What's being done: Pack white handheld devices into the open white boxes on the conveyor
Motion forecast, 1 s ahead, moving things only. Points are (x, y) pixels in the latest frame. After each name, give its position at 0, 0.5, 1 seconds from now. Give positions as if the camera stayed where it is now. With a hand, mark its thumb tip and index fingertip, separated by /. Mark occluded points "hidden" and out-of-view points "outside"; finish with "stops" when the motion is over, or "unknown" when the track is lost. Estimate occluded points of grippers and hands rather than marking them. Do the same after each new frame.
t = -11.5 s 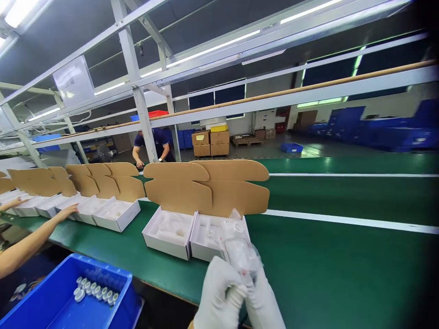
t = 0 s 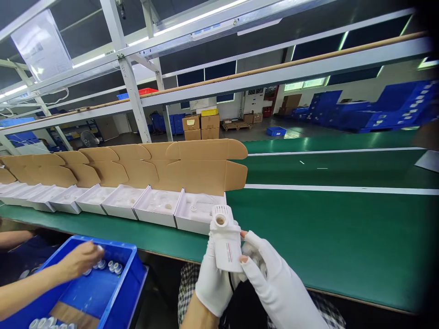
white handheld device with black cord: (226, 239) (247, 252) (231, 231)
left hand: (216, 233)/(240, 228) (235, 237)/(259, 249) (205, 194)/(204, 196)
right hand: (239, 255)/(238, 234) (249, 265)/(238, 247) (233, 241)/(225, 229)

